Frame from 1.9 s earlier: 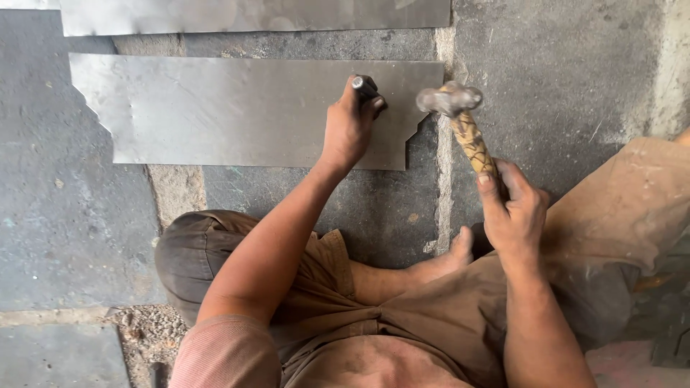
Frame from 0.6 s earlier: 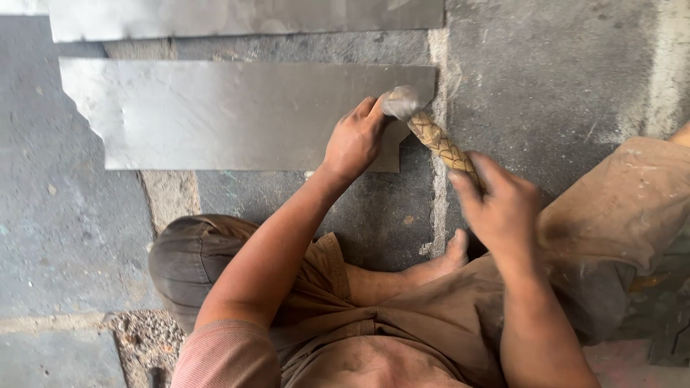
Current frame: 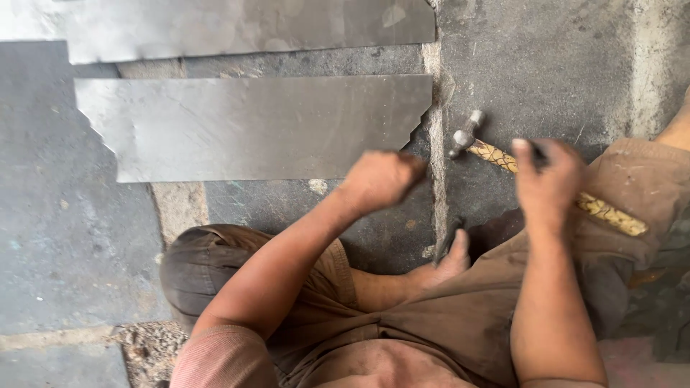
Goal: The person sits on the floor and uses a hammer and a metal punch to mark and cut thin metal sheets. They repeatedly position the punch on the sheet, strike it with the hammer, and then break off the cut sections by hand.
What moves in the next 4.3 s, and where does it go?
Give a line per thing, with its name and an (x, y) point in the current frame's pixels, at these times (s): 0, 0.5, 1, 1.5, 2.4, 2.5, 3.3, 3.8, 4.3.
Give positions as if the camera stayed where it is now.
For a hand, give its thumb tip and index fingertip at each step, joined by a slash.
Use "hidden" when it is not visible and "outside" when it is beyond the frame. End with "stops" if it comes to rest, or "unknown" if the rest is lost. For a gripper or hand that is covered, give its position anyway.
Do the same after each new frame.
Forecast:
smooth gray metal sheet with stepped ends: (257, 127) (269, 122) (299, 112) (347, 149) (393, 199) (399, 181) (397, 293) (444, 282) (413, 212)
left hand: (424, 176)/(415, 175) (243, 86)/(249, 72) (114, 106)/(114, 130) (104, 123)/(98, 123) (128, 182)/(54, 132) (139, 166)/(84, 139) (421, 265)/(388, 266) (402, 273)/(384, 246) (138, 245)/(105, 239)
right hand: (518, 144)/(531, 145) (402, 113)/(406, 115) (476, 110)/(477, 114) (529, 151)/(533, 164) (624, 166)/(563, 176) (624, 179)/(560, 168) (606, 177)/(545, 180) (609, 167)/(554, 171) (601, 157)/(545, 160)

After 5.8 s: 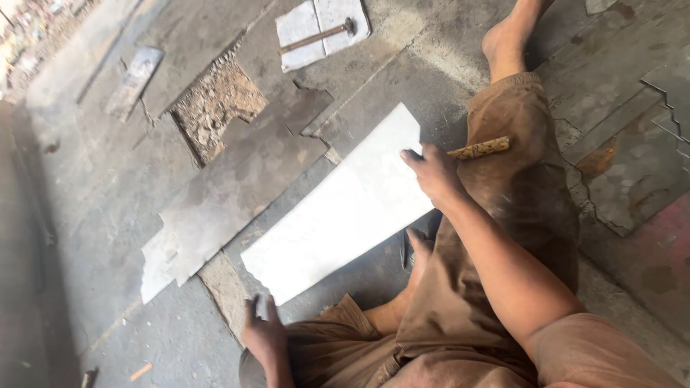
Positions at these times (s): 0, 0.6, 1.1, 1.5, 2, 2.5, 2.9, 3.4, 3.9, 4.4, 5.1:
ball-peen hammer with yellow patterned handle: (461, 154) (461, 154) (461, 154) (461, 154) (461, 154) (461, 154) (461, 154) (479, 141) (478, 146) (469, 152) (461, 156)
smooth gray metal sheet with stepped ends: (340, 210) (333, 219) (349, 218) (393, 159) (406, 153) (665, 12) (655, 46) stops
left hand: (270, 300)/(257, 298) (428, 306)/(428, 296) (391, 289)/(391, 281) (401, 284)/(395, 274) (408, 274)/(402, 269) (418, 277)/(408, 270) (421, 279)/(415, 278) (426, 286)/(431, 281) (436, 290)/(439, 273) (431, 286)/(435, 263) (422, 278)/(419, 253)
right hand: (401, 152)/(407, 154) (429, 171)/(431, 177) (395, 206)/(391, 212) (461, 157)/(453, 149) (616, 125)/(608, 108) outside/(659, 93) (452, 169)/(458, 160) (482, 163)/(493, 125) (483, 161)/(488, 147) (476, 168)/(484, 152) (465, 174)/(475, 152)

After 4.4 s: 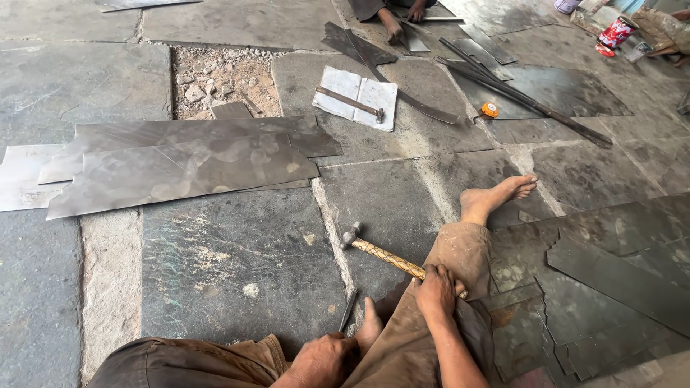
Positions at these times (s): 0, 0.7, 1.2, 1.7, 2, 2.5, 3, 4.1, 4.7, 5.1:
ball-peen hammer with yellow patterned handle: (399, 263) (399, 263) (401, 264) (414, 264) (437, 268) (435, 272) stops
left hand: (341, 365)/(352, 345) (332, 354)/(338, 328) (343, 358)/(335, 342) (330, 355)/(336, 343) (333, 366)/(334, 352) (334, 376)/(343, 342) (347, 370)/(347, 331) (372, 331)/(370, 315) (351, 352)/(330, 336) (372, 337)/(346, 329)
right hand: (415, 279)/(426, 271) (407, 280)/(421, 267) (404, 279)/(420, 265) (425, 277)/(434, 266) (445, 280)/(455, 275) (422, 284)/(444, 273) (415, 279)/(443, 270) (378, 278)/(386, 275) (372, 278)/(378, 278) (374, 277)/(380, 277)

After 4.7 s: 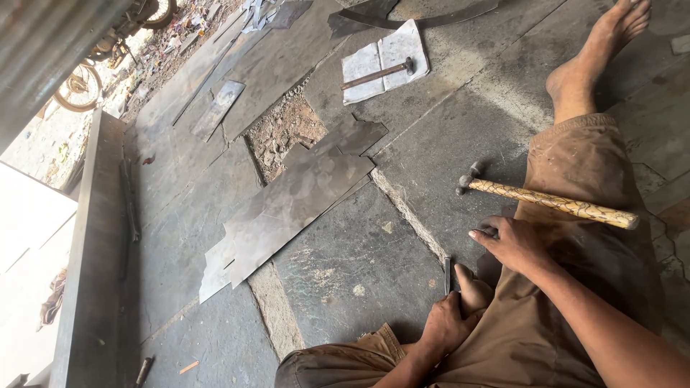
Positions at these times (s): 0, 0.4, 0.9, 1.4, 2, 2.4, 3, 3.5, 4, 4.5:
left hand: (483, 315)/(459, 304) (498, 295)/(473, 293) (489, 283)/(479, 277) (498, 294)/(497, 274) (497, 288)/(485, 277) (488, 282)/(472, 267) (485, 285)/(465, 286) (487, 295)/(477, 298) (500, 307)/(470, 292) (431, 293)/(425, 287)
right hand: (472, 234)/(485, 229) (472, 233)/(486, 227) (472, 232)/(486, 227) (472, 232)/(487, 226) (477, 234)/(495, 229) (472, 227)/(486, 220) (521, 203)/(512, 192) (524, 199)/(520, 190) (528, 205)/(524, 196) (457, 225)/(453, 223)

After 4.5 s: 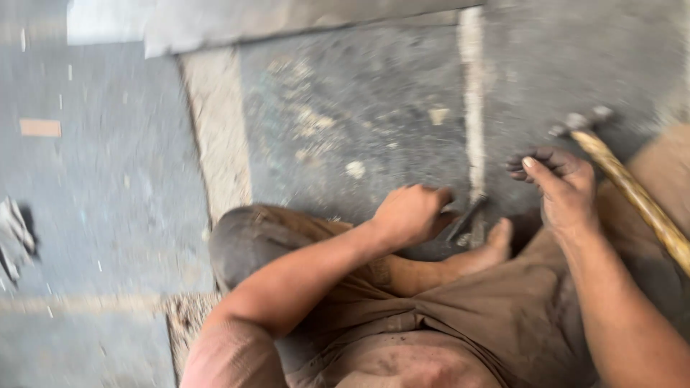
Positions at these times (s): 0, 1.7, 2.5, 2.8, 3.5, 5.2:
mottled gray metal sheet with stepped ends: (307, 13) (296, 150) (310, 144) (344, 137) (287, 159) (284, 214)
right hand: (528, 161)/(525, 155) (464, 130)/(480, 111) (434, 137)/(465, 118) (500, 100)/(491, 124) (509, 93)/(486, 95) (471, 149)/(475, 136)

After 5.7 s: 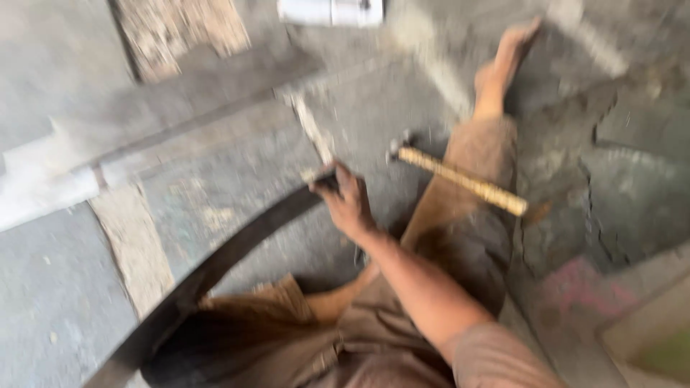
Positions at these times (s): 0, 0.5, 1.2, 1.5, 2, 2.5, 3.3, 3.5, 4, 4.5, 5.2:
ball-peen hammer with yellow patterned handle: (458, 178) (458, 178) (458, 178) (458, 178) (463, 182) (385, 142) (353, 163) (322, 165) (306, 167) (309, 175) (321, 187)
mottled gray metal sheet with stepped ends: (205, 275) (174, 302) (178, 277) (156, 251) (182, 247) (176, 253) (165, 256) (169, 253) (189, 247) stops
right hand: (312, 185)/(323, 180) (321, 188)/(324, 180) (304, 186)/(312, 178) (319, 185)/(325, 158) (423, 180)/(442, 164) (382, 151)/(395, 150) (348, 180)/(360, 184) (330, 186)/(339, 173) (320, 185)/(322, 160) (319, 190)/(321, 167) (325, 200)/(328, 180)

